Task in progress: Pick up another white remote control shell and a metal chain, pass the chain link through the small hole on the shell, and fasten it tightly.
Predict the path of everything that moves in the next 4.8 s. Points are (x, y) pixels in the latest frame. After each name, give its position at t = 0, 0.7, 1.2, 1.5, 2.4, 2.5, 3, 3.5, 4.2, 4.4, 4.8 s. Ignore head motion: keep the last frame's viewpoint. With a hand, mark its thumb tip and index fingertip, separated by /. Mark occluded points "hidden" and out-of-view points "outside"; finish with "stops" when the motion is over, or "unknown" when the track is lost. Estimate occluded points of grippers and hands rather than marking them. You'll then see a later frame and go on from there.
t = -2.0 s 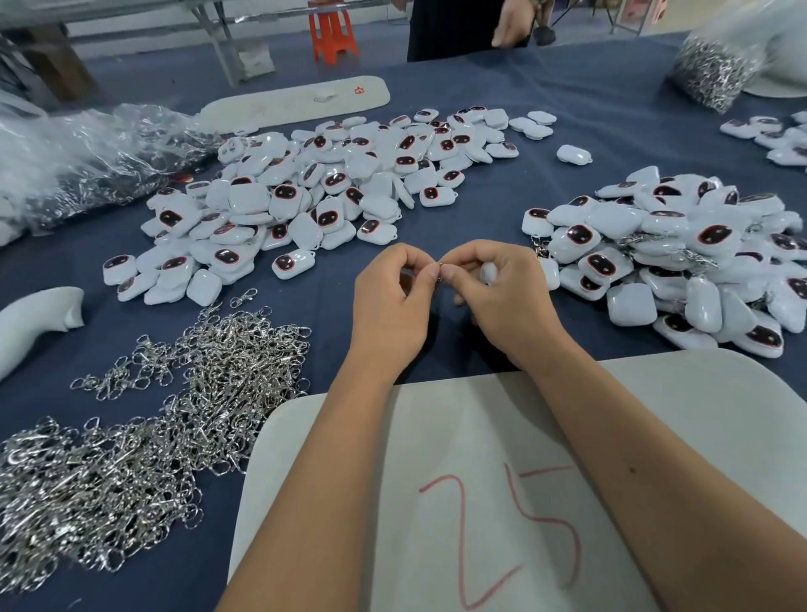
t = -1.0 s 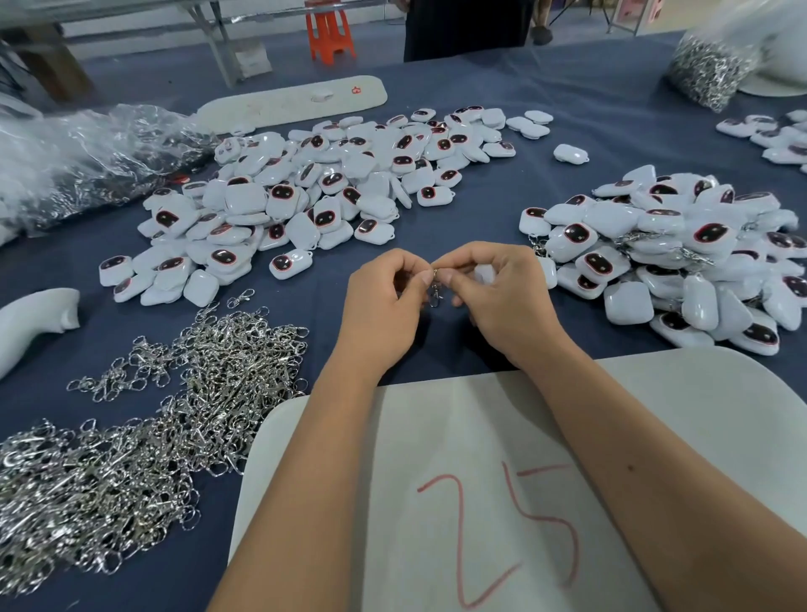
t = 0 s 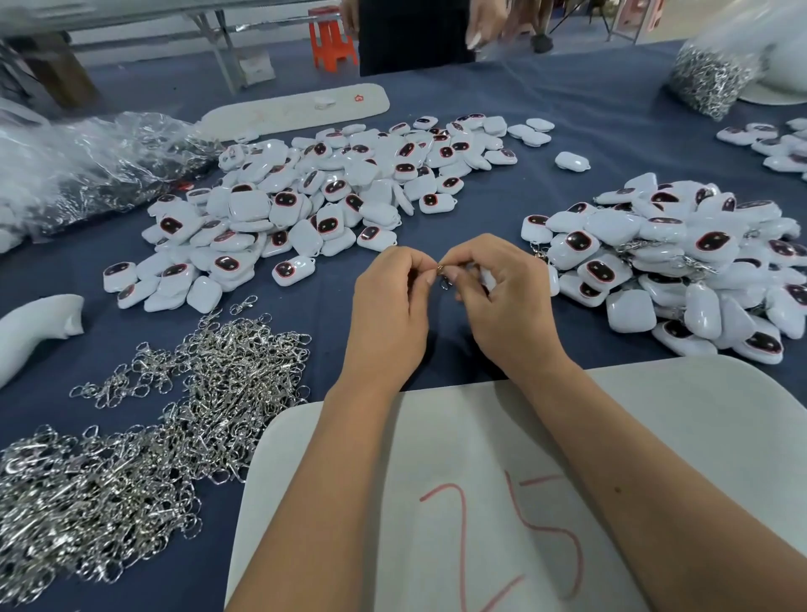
white remote control shell: (487, 279) (485, 279) (488, 279) (490, 278) (487, 243) (484, 240) (476, 262) (475, 264) (471, 266) (467, 264) (477, 257)
metal chain with clasp: (444, 280) (442, 280) (442, 272) (441, 271) (446, 284) (448, 290) (446, 289) (451, 294) (453, 296) (453, 296) (450, 271)
left hand: (423, 273)/(432, 276) (428, 279)/(434, 285) (429, 278)/(435, 284) (429, 275)/(434, 281) (432, 287)/(437, 292) (431, 289)/(438, 293) (432, 292)/(438, 294) (436, 295)/(443, 299) (434, 296)/(440, 302) (438, 293)/(439, 301) (441, 272)/(444, 276)
right hand: (457, 270)/(447, 271) (451, 270)/(440, 270) (452, 275)/(436, 273) (457, 269)/(440, 267) (468, 249)/(478, 244) (474, 244)/(470, 240) (476, 240)/(466, 253) (470, 247)/(465, 249) (464, 250)/(463, 246) (457, 253)/(457, 241) (477, 239)/(473, 245)

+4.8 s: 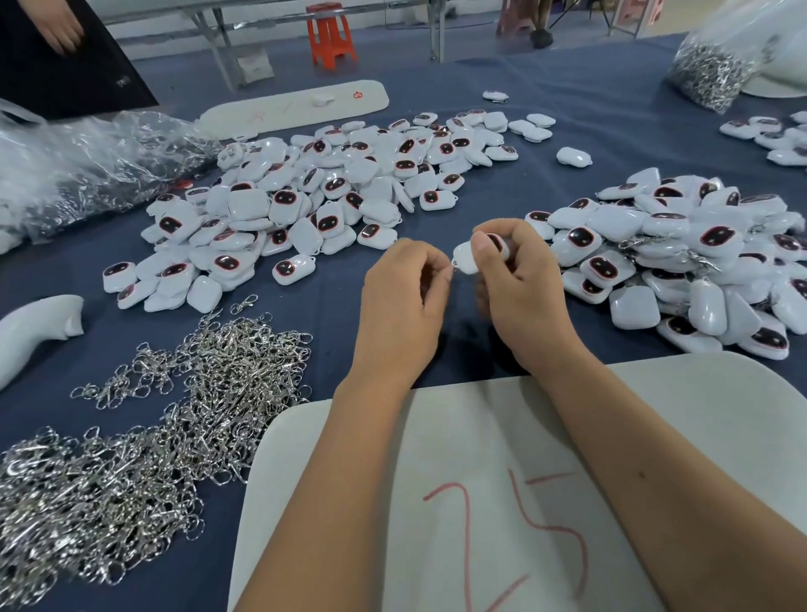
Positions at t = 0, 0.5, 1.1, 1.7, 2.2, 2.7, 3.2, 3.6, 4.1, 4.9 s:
white remote control shell: (479, 254) (478, 258) (479, 249) (467, 258) (468, 247) (458, 253) (456, 259) (457, 249) (463, 250) (476, 248)
metal chain with clasp: (451, 269) (460, 286) (457, 264) (438, 269) (442, 271) (429, 265) (426, 264) (427, 263) (433, 272) (443, 266)
left hand: (442, 269)/(446, 273) (441, 271)/(445, 278) (451, 265)/(451, 262) (428, 269)/(439, 270) (436, 266)/(442, 264) (420, 264)/(423, 258) (411, 265)/(422, 263) (424, 262)/(423, 249) (426, 263)/(431, 263) (434, 271)/(440, 275)
right hand: (479, 236)/(475, 242) (478, 238)/(473, 246) (479, 235)/(479, 238) (463, 252)/(467, 245) (466, 248)/(467, 236) (450, 264)/(460, 243) (449, 267)/(459, 250) (456, 262)/(458, 238) (460, 259)/(460, 239) (476, 253)/(475, 231)

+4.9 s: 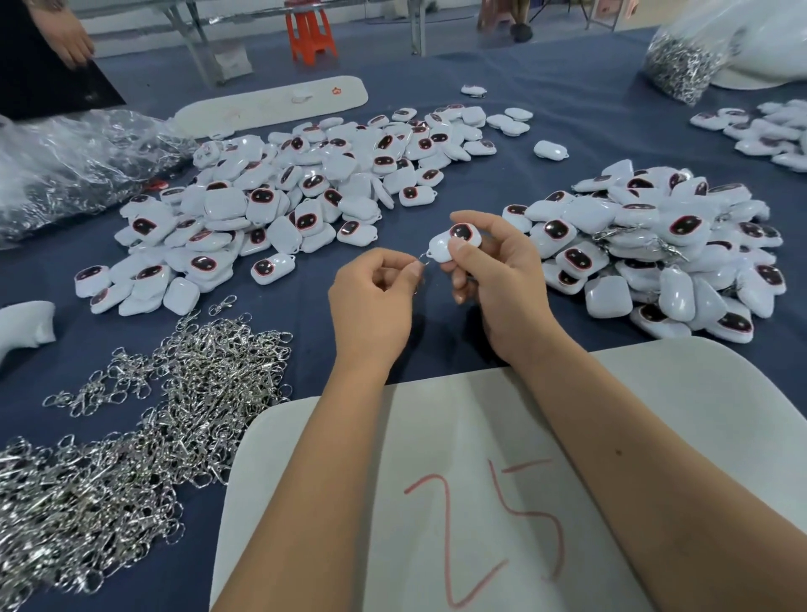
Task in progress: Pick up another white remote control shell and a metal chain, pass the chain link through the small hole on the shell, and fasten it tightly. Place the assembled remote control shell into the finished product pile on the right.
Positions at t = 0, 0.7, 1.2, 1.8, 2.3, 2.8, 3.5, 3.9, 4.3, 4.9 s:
white remote control shell: (272, 268) (272, 268) (302, 260) (344, 251) (466, 270) (481, 264) (477, 265) stops
metal chain with clasp: (222, 304) (222, 304) hidden hidden (410, 270) (429, 263) (424, 259) (428, 275) (427, 276) (421, 271)
left hand: (413, 266)/(419, 270) (479, 231)/(490, 215) (224, 303)/(236, 283) (263, 270)/(267, 266) (403, 264)/(393, 273) (422, 276)/(426, 272) (421, 268)/(424, 269) (416, 265)/(423, 270) (415, 263)/(425, 274) (408, 261)/(415, 267)
right hand: (454, 247)/(452, 226) (541, 203)/(561, 172) (289, 300)/(243, 255) (339, 261)/(330, 269) (418, 273)/(412, 271) (440, 260)/(433, 259) (437, 259)/(429, 265) (437, 260)/(428, 267) (438, 260)/(429, 267) (439, 257)/(432, 262)

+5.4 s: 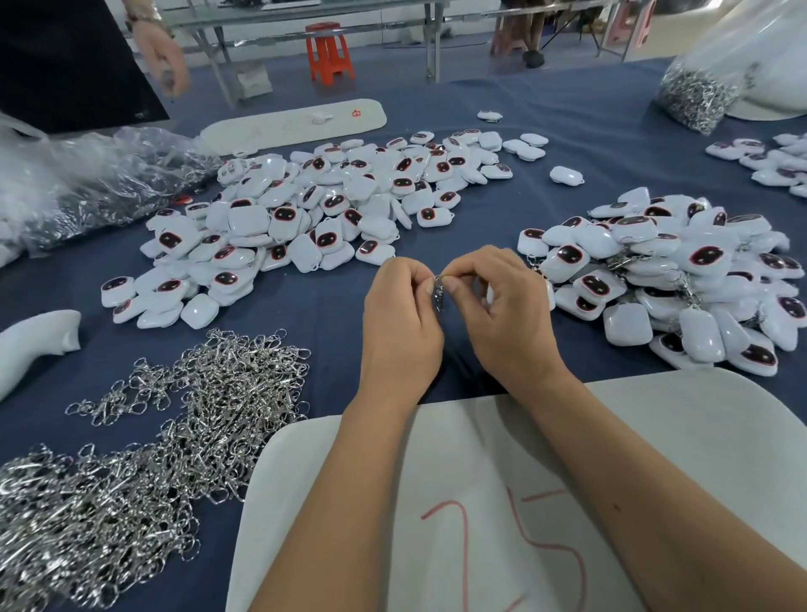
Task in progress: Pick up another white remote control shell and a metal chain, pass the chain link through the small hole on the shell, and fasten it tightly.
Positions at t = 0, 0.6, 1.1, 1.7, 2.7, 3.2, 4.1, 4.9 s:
white remote control shell: (489, 293) (473, 272) (479, 278) (477, 282) (472, 273) (460, 275) (465, 265) (457, 276)
metal chain with clasp: (439, 293) (459, 301) (458, 298) (455, 309) (451, 282) (441, 292) (443, 268) (428, 290)
left hand: (419, 281)/(428, 290) (446, 298)/(450, 308) (446, 301)/(450, 308) (438, 298)/(444, 311) (441, 282)/(447, 273) (429, 282)/(433, 295) (438, 279)/(441, 276) (414, 292)/(428, 291)
right hand: (451, 278)/(451, 281) (474, 265)/(479, 250) (480, 270)/(476, 249) (477, 276)/(471, 255) (475, 264)/(470, 257) (464, 261)/(459, 267) (471, 253)/(468, 251) (455, 283)/(455, 265)

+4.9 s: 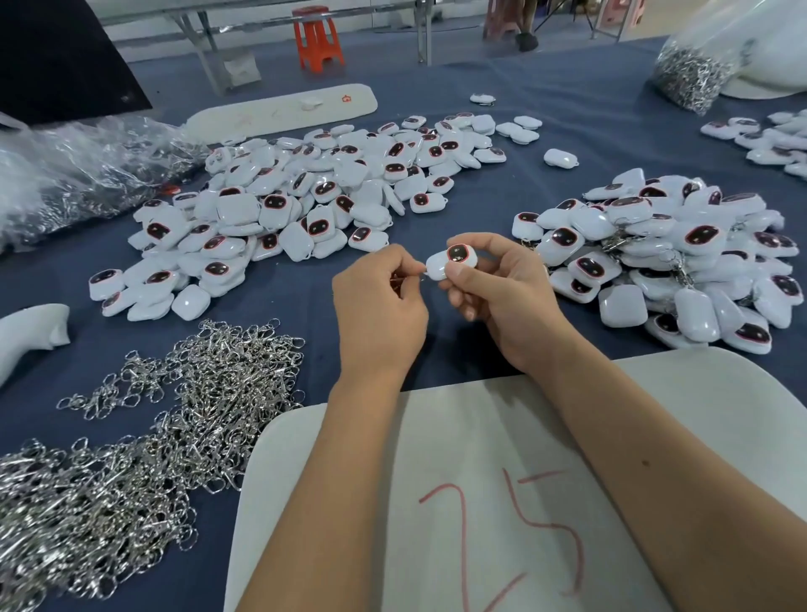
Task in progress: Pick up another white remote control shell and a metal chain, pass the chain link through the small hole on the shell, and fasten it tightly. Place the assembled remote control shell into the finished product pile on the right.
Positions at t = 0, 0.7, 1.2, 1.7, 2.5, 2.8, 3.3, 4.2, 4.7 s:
white remote control shell: (451, 261) (454, 248) (455, 258) (454, 248) (454, 258) (473, 246) (573, 220) (569, 252) (569, 252)
metal chain with clasp: (422, 275) (415, 257) (428, 272) (431, 257) (427, 274) (444, 267) hidden hidden hidden
white remote control shell: (368, 238) (368, 238) (368, 238) (368, 238) (368, 238) (368, 238) (368, 238) (348, 272) (335, 294)
left hand: (408, 278)/(422, 277) (426, 265)/(419, 252) (412, 274)/(427, 270) (425, 265)/(426, 257) (418, 281)/(422, 285) (437, 268)/(436, 266) (518, 225)/(525, 210) (264, 331)/(264, 311) (284, 282)/(287, 280)
right hand: (449, 268)/(449, 250) (456, 258)/(447, 234) (454, 265)/(449, 245) (457, 262)/(445, 233) (455, 260)/(447, 244) (471, 242)/(475, 228) (565, 225)/(612, 186) (306, 296)/(316, 277) (305, 290)/(295, 293)

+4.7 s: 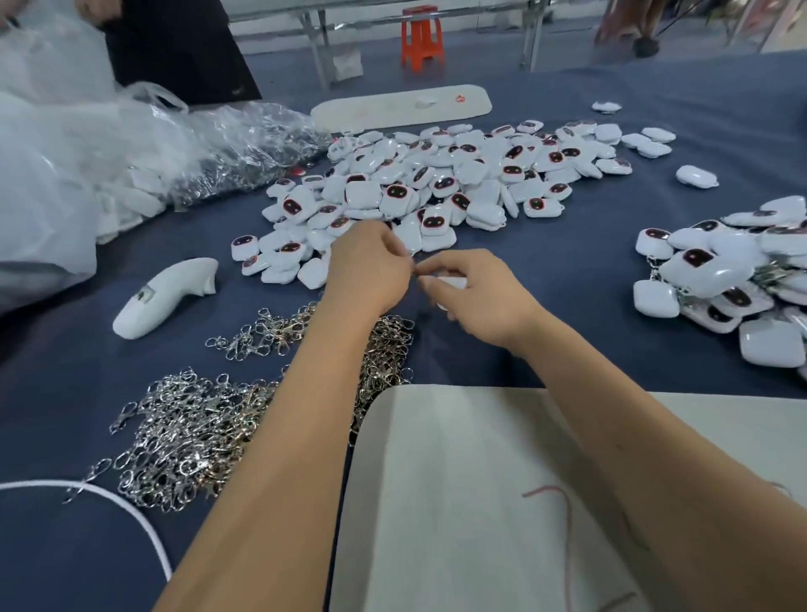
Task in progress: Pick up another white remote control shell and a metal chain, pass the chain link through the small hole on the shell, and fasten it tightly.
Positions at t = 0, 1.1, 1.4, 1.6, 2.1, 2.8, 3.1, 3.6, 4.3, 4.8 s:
white remote control shell: (450, 285) (599, 288) (593, 290) (598, 289) (598, 287) (595, 289) (593, 291) stops
metal chain with clasp: (415, 270) (545, 282) (548, 277) (550, 277) (554, 286) (551, 288) (553, 289) (553, 279) (555, 291) (551, 295)
left hand: (404, 267)/(409, 266) (534, 282)/(520, 274) (540, 277)/(532, 272) (538, 278)/(532, 272) (537, 281)/(545, 285) (533, 282)/(543, 289) (547, 280)/(548, 286) (541, 277)/(548, 282) (539, 284)/(547, 292) (538, 287)/(546, 295)
right hand: (424, 277)/(413, 279) (564, 274)/(554, 272) (557, 278)/(547, 282) (560, 278)/(551, 285) (562, 275)/(553, 281) (562, 281)/(551, 286) (560, 277)/(547, 284) (558, 284)/(550, 282) (569, 285)/(552, 279) (565, 285)/(550, 281)

